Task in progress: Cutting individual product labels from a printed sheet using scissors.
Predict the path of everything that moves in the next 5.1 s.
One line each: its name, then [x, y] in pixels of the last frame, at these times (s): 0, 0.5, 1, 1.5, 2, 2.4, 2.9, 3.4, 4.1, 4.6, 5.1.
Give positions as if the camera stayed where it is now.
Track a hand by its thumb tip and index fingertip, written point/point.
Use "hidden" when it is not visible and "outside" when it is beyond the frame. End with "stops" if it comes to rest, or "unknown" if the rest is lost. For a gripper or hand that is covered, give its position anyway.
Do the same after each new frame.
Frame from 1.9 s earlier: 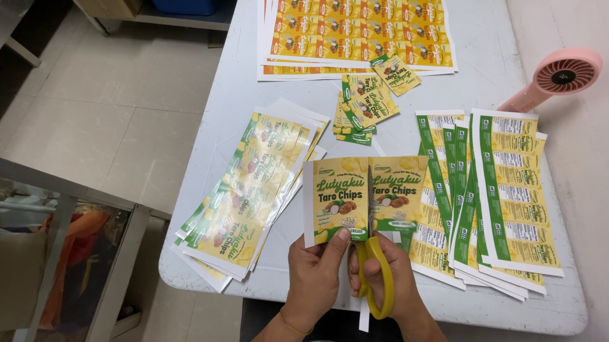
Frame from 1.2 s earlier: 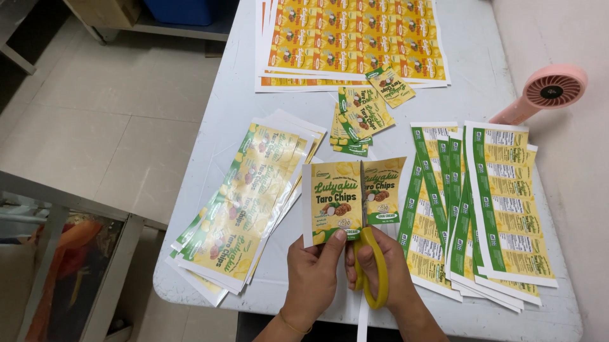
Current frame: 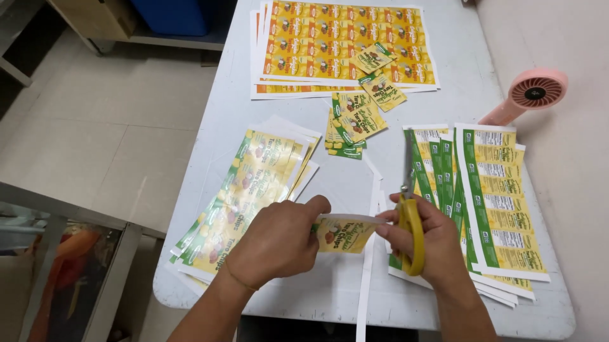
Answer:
yellow-handled scissors: [408, 207] [404, 227] [372, 272] stops
taro chips label with white margin: [344, 234] [351, 208] [335, 179] [332, 183] [334, 185] stops
left hand: [312, 236]/[322, 217] [345, 228]/[350, 221] [331, 201]/[336, 185] [330, 207]/[334, 191] [332, 210]/[336, 196] stops
right hand: [380, 229]/[389, 203] [372, 240]/[379, 222] [385, 305]/[345, 268] [382, 300]/[343, 262] [383, 302]/[343, 262] [383, 301]/[342, 263] [383, 302]/[342, 263] [381, 304]/[341, 263] [379, 303]/[342, 262] [374, 305]/[343, 264] [374, 308]/[344, 266]

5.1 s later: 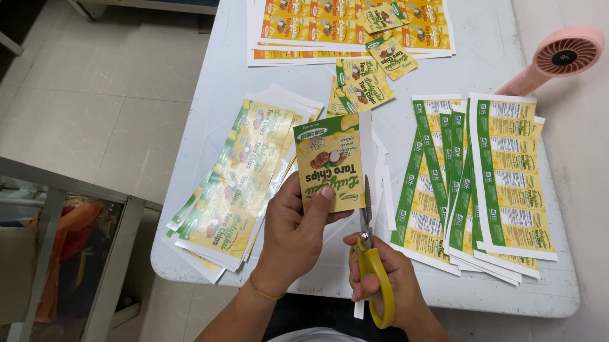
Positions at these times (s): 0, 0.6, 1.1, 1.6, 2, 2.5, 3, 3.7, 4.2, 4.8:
yellow-handled scissors: [368, 251] [370, 253] [370, 251] [371, 249] [377, 250] [376, 250] [375, 253] [381, 256] [380, 256] [379, 260]
taro chips label with white margin: [332, 162] [336, 164] [339, 164] [339, 163] [350, 181] [351, 182] [349, 185] [354, 202] [355, 201] [355, 207]
left hand: [329, 190]/[336, 173] [332, 192]/[338, 171] [333, 190]/[341, 175] [335, 190]/[341, 175] [343, 205]/[349, 200] [344, 206]/[349, 203] [343, 209]/[349, 204] [348, 223]/[357, 213] [349, 223]/[358, 213] [349, 229]/[357, 219]
right hand: [372, 286]/[343, 243] [377, 285]/[344, 243] [372, 283]/[345, 242] [356, 272]/[347, 241] [382, 282]/[349, 242] [369, 281]/[350, 243] [377, 286]/[350, 244] [379, 278]/[352, 246] [375, 279]/[353, 236] [358, 268]/[352, 238]

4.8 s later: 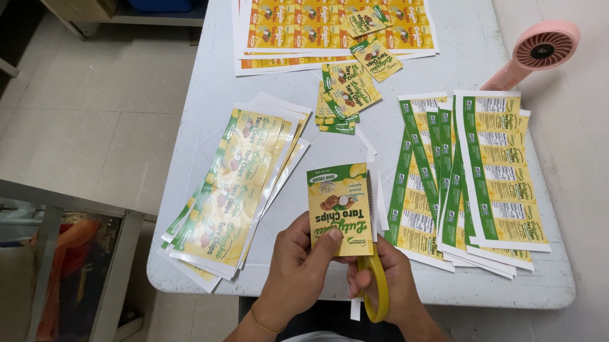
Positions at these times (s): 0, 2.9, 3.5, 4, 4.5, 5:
yellow-handled scissors: [373, 260] hidden hidden hidden [476, 223] [473, 215]
taro chips label with white margin: [341, 209] [366, 73] [366, 73] [366, 73] hidden hidden
yellow-green taro chips label: [366, 22] [366, 22] [375, 8] [369, 32] [358, 70] [358, 70]
yellow-green taro chips label: [376, 59] [379, 48] [330, 87] hidden hidden hidden
strip of taro chips labels: [233, 187] [233, 187] [233, 187] [233, 187] [313, 124] [283, 100]
left hand: [339, 231]/[347, 220] [372, 26]/[356, 15] [375, 26]/outside [348, 54]/[332, 48] [304, 149]/[270, 111] [252, 113]/[247, 119]

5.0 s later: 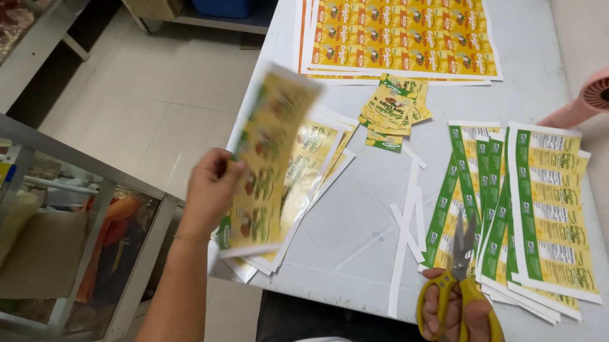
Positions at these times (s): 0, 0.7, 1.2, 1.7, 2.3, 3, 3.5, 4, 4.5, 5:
yellow-handled scissors: [460, 280] [364, 292] [369, 286] [368, 287] [368, 286] [368, 285] [366, 284] [367, 283] stops
strip of taro chips labels: [265, 161] [215, 196] [215, 221] [211, 223] [209, 225] [207, 227] [208, 226] [208, 227] [219, 236] [218, 237]
left hand: [242, 163]/[236, 169] [259, 213]/[270, 231] [266, 239]/[275, 263] [262, 243]/[275, 254] [262, 244]/[271, 243] [262, 244]/[265, 233] [262, 245]/[265, 233] [262, 246]/[268, 238] [267, 256]/[274, 252] [266, 256]/[269, 249]
right hand: [486, 300]/[427, 275] [367, 321]/[343, 273] [373, 319]/[345, 270] [375, 321]/[343, 270] [375, 319]/[343, 272] [368, 315]/[343, 274] [361, 314]/[344, 274] [353, 307]/[344, 277] [369, 310]/[343, 273] [354, 290]/[345, 271]

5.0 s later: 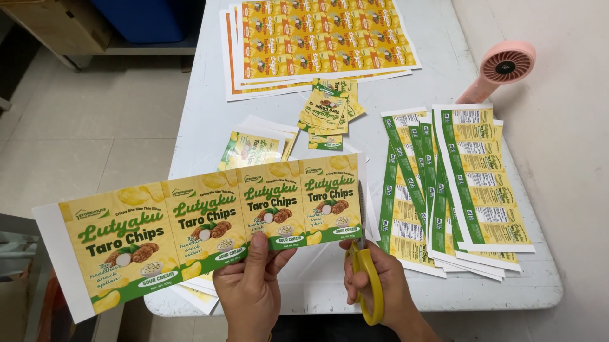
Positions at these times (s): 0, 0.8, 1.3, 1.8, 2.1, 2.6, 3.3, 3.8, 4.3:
yellow-handled scissors: [363, 253] [364, 256] [364, 256] [365, 255] [363, 257] [355, 269] [336, 266] stops
strip of taro chips labels: [209, 223] [213, 232] [214, 234] [220, 242] [223, 242] [211, 221] [250, 203] stops
left hand: [260, 240]/[262, 233] [263, 250]/[261, 238] [263, 252]/[261, 239] [265, 258]/[262, 245] [266, 258]/[262, 246] [254, 237]/[262, 272] [285, 220]/[301, 255] [284, 220]/[303, 255] [286, 221]/[310, 243]
right hand: [349, 265]/[339, 247] [362, 274]/[342, 254] [350, 261]/[346, 253] [349, 260]/[341, 245] [358, 246]/[339, 245] [368, 285]/[329, 267] [342, 290]/[312, 258] stops

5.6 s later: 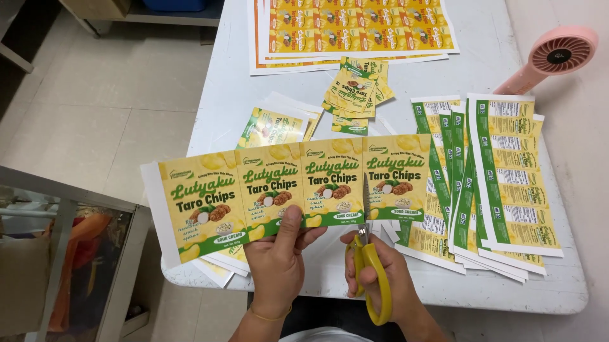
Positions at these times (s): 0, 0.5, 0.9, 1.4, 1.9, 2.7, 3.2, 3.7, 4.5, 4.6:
yellow-handled scissors: [367, 247] [365, 246] [363, 246] [369, 244] [370, 241] [357, 193] [348, 187] [390, 184] [360, 235] [359, 235]
strip of taro chips labels: [288, 188] [287, 189] [287, 190] [294, 202] [295, 203] [285, 167] [258, 166] [291, 171] [312, 156] [313, 157]
yellow-green taro chips label: hidden hidden hidden hidden hidden [367, 147] [373, 88] stops
left hand: [295, 212]/[292, 251] [295, 212]/[282, 196] [294, 214]/[291, 202] [300, 224]/[295, 209] [301, 224]/[296, 210] [295, 181]/[286, 170] [282, 176]/[281, 171] [292, 197]/[299, 196] [314, 186]/[328, 188] [314, 187]/[329, 192]
right hand: [368, 272]/[339, 242] [360, 274]/[341, 242] [350, 267]/[342, 243] [369, 269]/[345, 248] [370, 262]/[347, 248] [349, 193]/[337, 199] [334, 196]/[331, 197] [364, 197]/[369, 204] [365, 256]/[334, 233] [364, 257]/[334, 232]

